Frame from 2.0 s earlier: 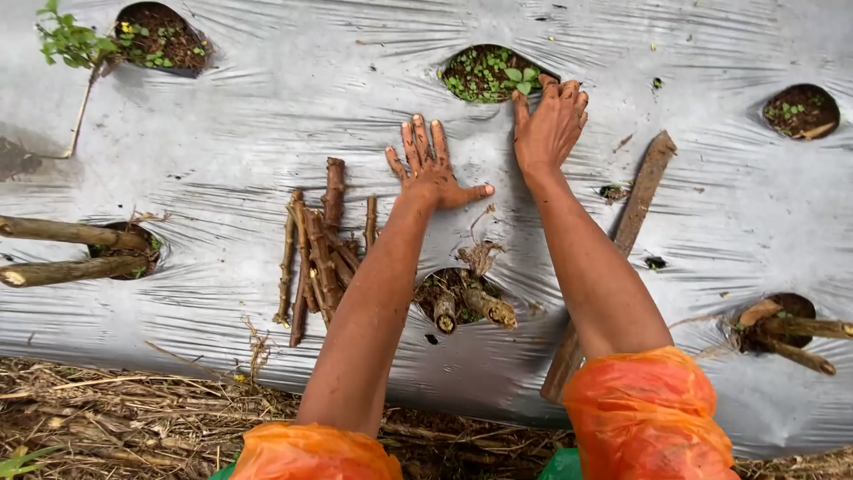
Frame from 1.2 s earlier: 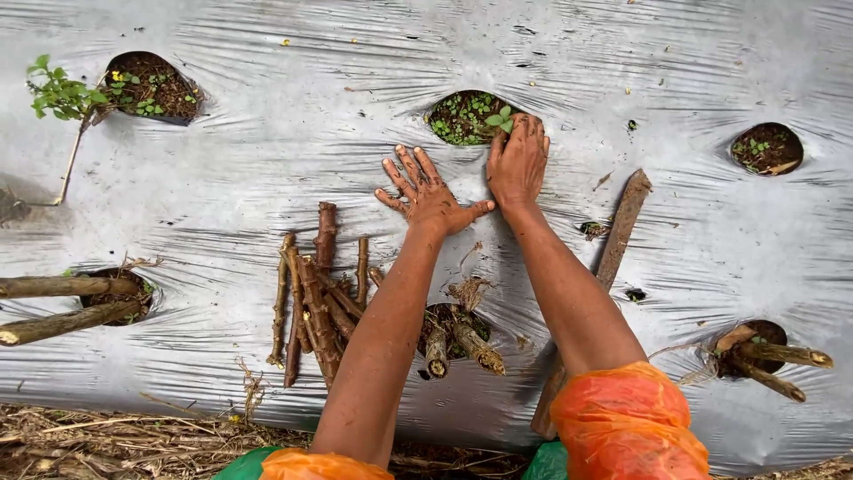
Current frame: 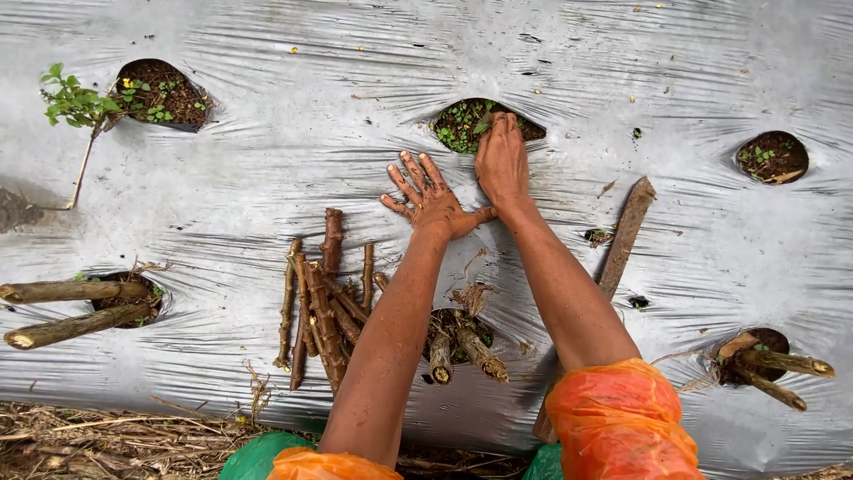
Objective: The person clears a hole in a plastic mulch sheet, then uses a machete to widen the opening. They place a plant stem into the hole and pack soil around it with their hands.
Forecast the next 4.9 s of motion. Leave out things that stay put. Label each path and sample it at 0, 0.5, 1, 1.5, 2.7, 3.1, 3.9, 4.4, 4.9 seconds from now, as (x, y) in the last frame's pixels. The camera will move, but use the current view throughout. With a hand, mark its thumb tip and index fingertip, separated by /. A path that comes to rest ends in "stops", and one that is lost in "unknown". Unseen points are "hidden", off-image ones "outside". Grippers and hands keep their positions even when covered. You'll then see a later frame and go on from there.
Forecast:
clump of small green weeds: (469, 125) (461, 131) (457, 133) (462, 133) (448, 131) (451, 132) (463, 158) (483, 130) (496, 131)
left hand: (498, 210)/(420, 153) (491, 212)/(423, 156) (485, 216)/(422, 160) (480, 214)/(421, 161) (487, 214)/(422, 161) (481, 213)/(421, 162) (495, 214)/(423, 157) stops
right hand: (488, 132)/(488, 121) (468, 142)/(466, 128) (460, 148)/(458, 133) (475, 142)/(490, 105) (440, 144)/(441, 116) (448, 145)/(455, 127) (467, 159)/(479, 127) (488, 124)/(498, 100) (452, 150)/(457, 120)

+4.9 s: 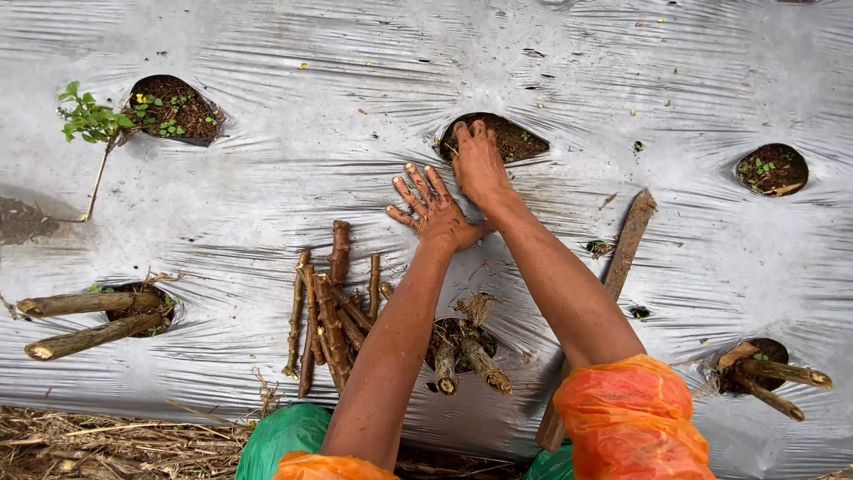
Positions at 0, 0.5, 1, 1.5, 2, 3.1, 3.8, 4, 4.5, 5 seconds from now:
clump of small green weeds: (498, 139) (511, 141) (474, 137) (482, 140) (490, 144) (540, 425) hidden hidden hidden hidden
thick cassava stem with roots: (482, 364) (482, 364) (482, 364) (482, 364) (482, 364) (482, 364) (482, 364) (482, 364) (483, 360) (481, 342)
short cut cassava stem: (445, 367) (445, 367) (445, 367) (445, 367) (445, 367) (445, 367) (445, 367) (445, 367) (443, 362) (445, 348)
left hand: (496, 222)/(426, 167) (499, 223)/(426, 165) (497, 222)/(427, 166) (499, 223)/(427, 167) (500, 222)/(427, 165) (447, 255)/(443, 217) (411, 360)/(416, 338) (421, 360)/(413, 331) (446, 390)/(433, 340) (460, 352)/(449, 339)
right hand: (455, 158)/(459, 128) (498, 168)/(500, 137) (469, 160)/(470, 137) (461, 165)/(470, 133) (488, 117)/(490, 118) (527, 419)/(535, 417) (492, 396)/(495, 371) (478, 366)/(488, 347) (465, 352)/(484, 342) (470, 333)/(486, 345)

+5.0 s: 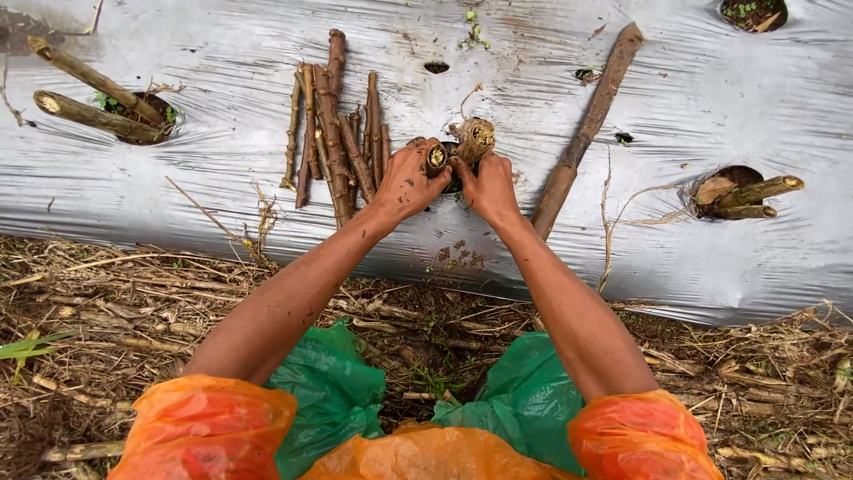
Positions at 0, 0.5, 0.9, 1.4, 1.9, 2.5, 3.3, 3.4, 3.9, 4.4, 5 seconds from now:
machete with wooden handle: (584, 133) (584, 133) (584, 133) (584, 133) (584, 133) (584, 133) (584, 133) (584, 133) (584, 133) (584, 133) (603, 137)
thick cassava stem with roots: (471, 143) (471, 146) (473, 150) (471, 147) (474, 146) (478, 145) (479, 139) (478, 136) (468, 120) (482, 172) (484, 166)
short cut cassava stem: (436, 159) (433, 158) (435, 160) (434, 164) (437, 158) (428, 169) (416, 181) (417, 176) (412, 154) (423, 164) (423, 159)
left hand: (451, 167)/(440, 159) (440, 165)/(433, 153) (440, 165)/(437, 164) (451, 173)/(441, 171) (451, 171)/(443, 162) (444, 171)/(443, 169) (435, 182)/(440, 176) (435, 178)/(439, 172) (431, 162)/(434, 157) (433, 175)/(405, 144) (488, 177)/(481, 152)
right hand: (461, 161)/(476, 180) (462, 163)/(467, 175) (465, 167)/(467, 168) (450, 159)/(444, 155) (454, 168)/(456, 168) (469, 170)/(465, 164) (473, 167)/(473, 163) (469, 168)/(470, 169) (459, 153)/(459, 150) (476, 203)/(478, 194) (579, 181)/(607, 171)

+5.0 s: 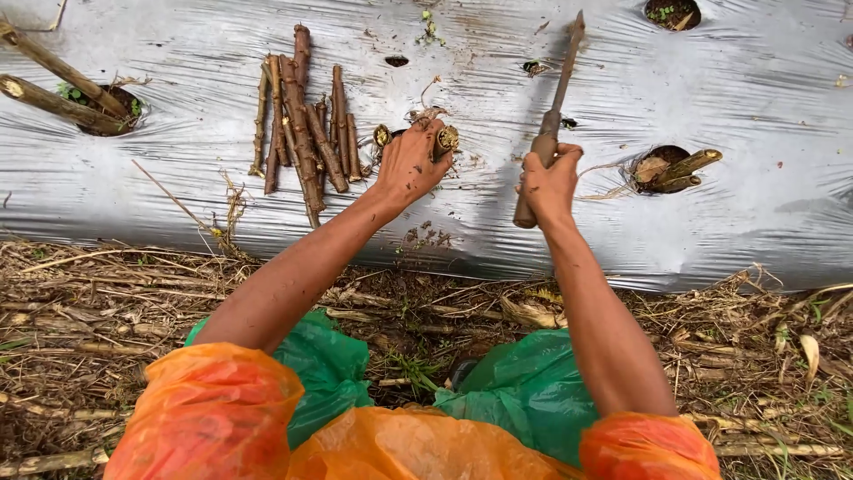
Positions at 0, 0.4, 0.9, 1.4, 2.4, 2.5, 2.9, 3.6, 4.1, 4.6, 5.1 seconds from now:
machete with wooden handle: (550, 123) (581, 170) (530, 181) (540, 204) (538, 199) (531, 194) (531, 212) (526, 191) (534, 193) (534, 196) (545, 183)
thick cassava stem with roots: (441, 140) (441, 141) (435, 150) (429, 154) (412, 136) (413, 133) (401, 118) (410, 150) (390, 132) (412, 176) (390, 150)
left hand: (447, 156)/(440, 134) (447, 152)/(442, 128) (437, 163)/(436, 133) (430, 168)/(427, 154) (425, 137)/(396, 111) (423, 135)/(393, 108) (420, 113)/(388, 106) (414, 158)/(406, 146) (390, 118)/(361, 95) (408, 195)/(409, 184) (391, 147)/(376, 136)
right hand: (530, 159)/(554, 150) (620, 242)/(641, 204) (607, 192)/(583, 172) (591, 247)/(602, 233) (589, 237)/(605, 210) (579, 232)/(589, 198) (577, 255)/(593, 237) (610, 219)/(564, 179) (628, 226)/(574, 178) (616, 242)/(598, 219) (586, 242)/(592, 231)

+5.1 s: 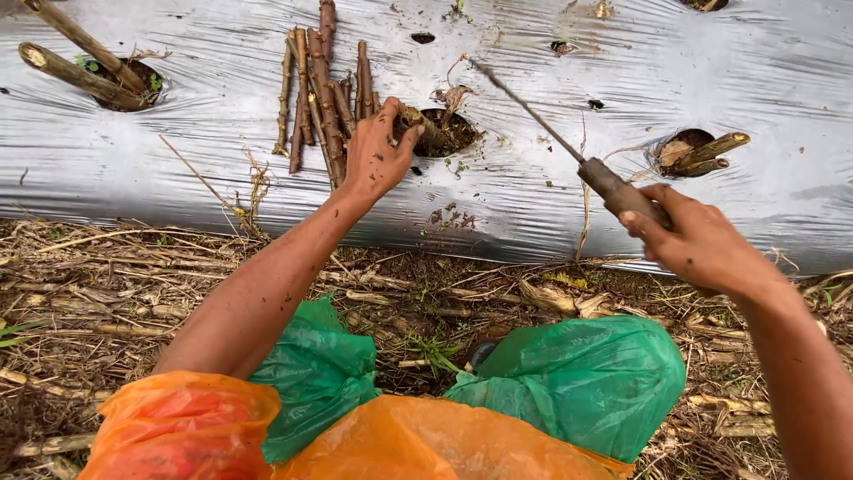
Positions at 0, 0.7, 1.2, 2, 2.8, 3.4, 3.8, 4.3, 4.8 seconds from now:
machete with wooden handle: (580, 160) (505, 105) stops
thick cassava stem with roots: (420, 127) (435, 116) (439, 108) (426, 139) (468, 106) (444, 132) (438, 139) (497, 103) (462, 93)
short cut cassava stem: hidden hidden (382, 121) (391, 131) (391, 132) (391, 127) (392, 122) (393, 124) (399, 125)
left hand: (421, 123)/(405, 112) (448, 127)/(431, 110) (397, 127)/(386, 115) (394, 145)/(387, 140) (392, 139)/(385, 138) (400, 133)/(382, 139) (402, 133)/(381, 134) (406, 130)/(382, 133) (424, 147)/(392, 148)
right hand: (626, 219)/(628, 208) (453, 160)/(467, 123) (428, 127)/(444, 132) (427, 148)/(429, 135) (448, 119)/(455, 126) (433, 139)/(433, 131) (430, 152)/(434, 135) (471, 113)/(474, 110) (441, 132)/(463, 118)

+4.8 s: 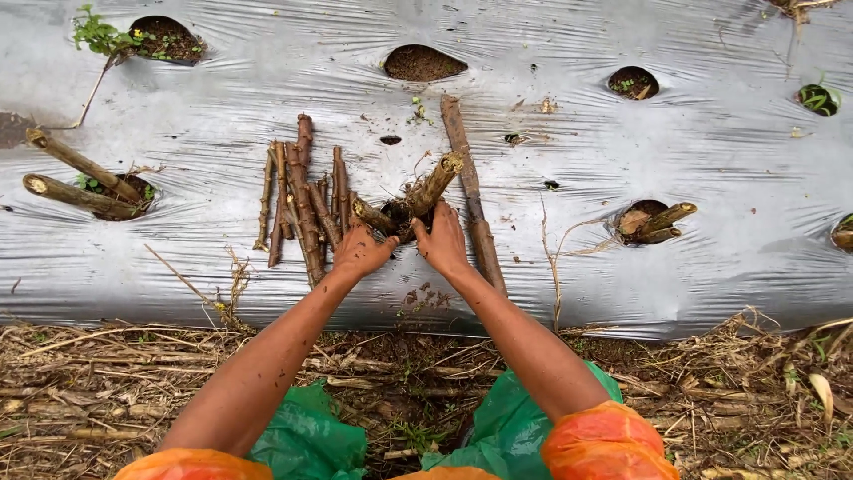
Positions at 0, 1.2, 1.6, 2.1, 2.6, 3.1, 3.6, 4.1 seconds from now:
machete with wooden handle: (473, 197) (471, 189) (465, 300) (466, 302) (479, 304) (483, 301) (480, 288) (469, 299)
thick cassava stem with roots: (432, 187) (399, 198) (397, 194) (394, 184) (395, 180) (386, 170) (385, 174) (381, 175)
left hand: (400, 237)/(371, 237) (403, 198)/(391, 204) (412, 196)/(384, 193) (407, 190)/(380, 188) (411, 188)/(388, 187) (406, 176)/(378, 173) (403, 177)/(371, 170) (399, 179)/(378, 177)
right hand: (415, 222)/(435, 208) (464, 236)/(468, 230) (456, 322)/(460, 327) (463, 334)/(472, 341) (478, 331)/(484, 336) (482, 329)/(487, 334) (476, 327)/(485, 335) (467, 329)/(474, 341)

